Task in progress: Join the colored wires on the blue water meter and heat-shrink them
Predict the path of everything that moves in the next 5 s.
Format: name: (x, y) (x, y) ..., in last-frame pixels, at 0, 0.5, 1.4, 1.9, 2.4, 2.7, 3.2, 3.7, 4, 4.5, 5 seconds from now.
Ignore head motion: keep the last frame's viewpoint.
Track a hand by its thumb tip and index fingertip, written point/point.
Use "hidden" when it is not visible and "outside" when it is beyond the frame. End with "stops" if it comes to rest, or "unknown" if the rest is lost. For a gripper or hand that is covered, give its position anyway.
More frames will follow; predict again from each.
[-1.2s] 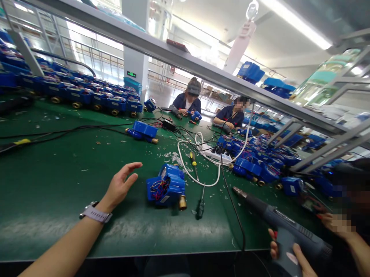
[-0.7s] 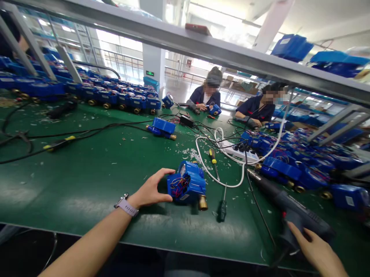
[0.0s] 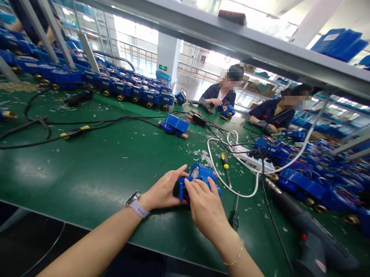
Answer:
blue water meter with colored wires: (202, 185) (202, 183) (206, 187) (206, 186) (208, 186) (208, 186) (208, 189) stops
blue plastic meter cover: (182, 189) (184, 191) (185, 193) (183, 193) (187, 202) (188, 202) (187, 200) (186, 200) (186, 201) (187, 207) (187, 203)
left hand: (186, 201)/(187, 166) (186, 200)/(192, 181) (184, 202)/(192, 181) (186, 202)/(190, 181) (190, 196)/(193, 183) (190, 204)/(194, 182) (188, 203)/(192, 176) (190, 219)/(196, 183) (191, 223)/(197, 186) (192, 229)/(198, 194) (193, 224)/(198, 189)
right hand: (193, 195)/(183, 182) (195, 199)/(193, 202) (205, 196)/(200, 198) (199, 198)/(195, 196) (197, 204)/(192, 207) (195, 207)/(195, 213) (200, 219)/(198, 221) (196, 209)/(198, 203) (198, 205)/(196, 209) (209, 213)/(209, 214) (198, 204)/(194, 206)

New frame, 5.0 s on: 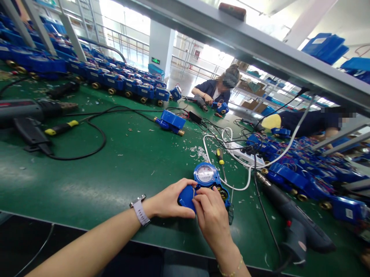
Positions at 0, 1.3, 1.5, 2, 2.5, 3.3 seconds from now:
blue plastic meter cover: (187, 199) (190, 207) (190, 208) (198, 217) (196, 211) (200, 217)
left hand: (194, 218)/(197, 185) (191, 203)/(196, 176) (191, 201)/(194, 176) (198, 209)/(201, 184) (198, 202)/(198, 184) (201, 210)/(200, 202)
right hand: (198, 199)/(194, 201) (210, 200)/(206, 194) (212, 218)/(212, 219) (211, 209)/(213, 207) (212, 224)/(219, 225) (218, 215)/(215, 227)

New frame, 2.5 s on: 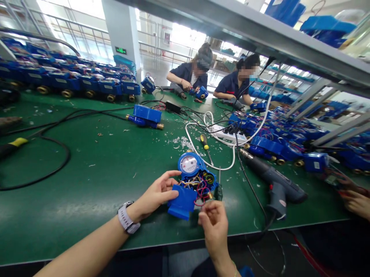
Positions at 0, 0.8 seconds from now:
left hand: (182, 193)/(182, 175) (186, 200)/(186, 192)
right hand: (200, 209)/(207, 209) (204, 200)/(203, 211)

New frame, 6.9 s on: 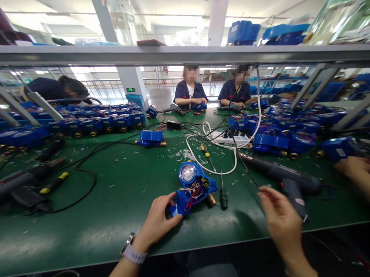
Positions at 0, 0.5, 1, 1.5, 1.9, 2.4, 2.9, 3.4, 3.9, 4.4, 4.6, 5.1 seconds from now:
blue plastic meter cover: (179, 205) (187, 215) (188, 217) (191, 217) (191, 215) (195, 214) (196, 214) (193, 213) (194, 215) (192, 216) (191, 216) (188, 215)
left hand: (178, 215)/(177, 194) (186, 222)/(182, 199) (189, 225)/(184, 201) (194, 228)/(189, 201) (193, 227)/(190, 201) (195, 228)/(190, 200) (194, 226)/(193, 201) (184, 217)/(191, 200) (192, 229)/(192, 201) (191, 232)/(190, 202) (191, 233)/(189, 202) (188, 226)/(189, 201)
right hand: (258, 196)/(261, 189) (188, 212)/(193, 203) (191, 207)/(193, 200) (193, 207)/(200, 207) (198, 201)/(201, 214) (202, 201)/(204, 203) (204, 196)/(205, 212) (207, 205)/(200, 204) (198, 214)/(198, 205) (205, 209)/(206, 211) (207, 208)/(207, 212) (193, 215)/(193, 208)

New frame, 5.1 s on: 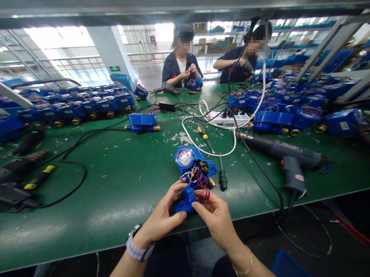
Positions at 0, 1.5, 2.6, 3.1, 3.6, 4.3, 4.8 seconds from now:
blue plastic meter cover: (187, 201) (197, 202) hidden hidden (196, 201) (198, 202) (200, 201)
blue-handled cutting pliers: (327, 166) (327, 166) (329, 165) (348, 191) outside (223, 207) (222, 201)
left hand: (188, 211)/(188, 187) (188, 195)/(186, 194) unknown
right hand: (193, 201)/(192, 193) (205, 192)/(201, 194) (321, 166)/(325, 166) unknown

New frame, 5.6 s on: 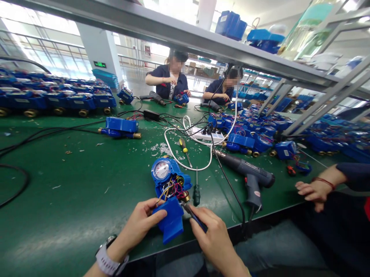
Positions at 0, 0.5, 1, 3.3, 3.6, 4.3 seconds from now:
blue plastic meter cover: (171, 219) (171, 218) (171, 218) hidden (166, 223) (164, 223)
blue-handled cutting pliers: (194, 216) (191, 215) (190, 214) hidden (207, 264) (189, 226)
right hand: (195, 218)/(188, 207) (192, 214)/(188, 199) (190, 215)/(185, 202) unknown

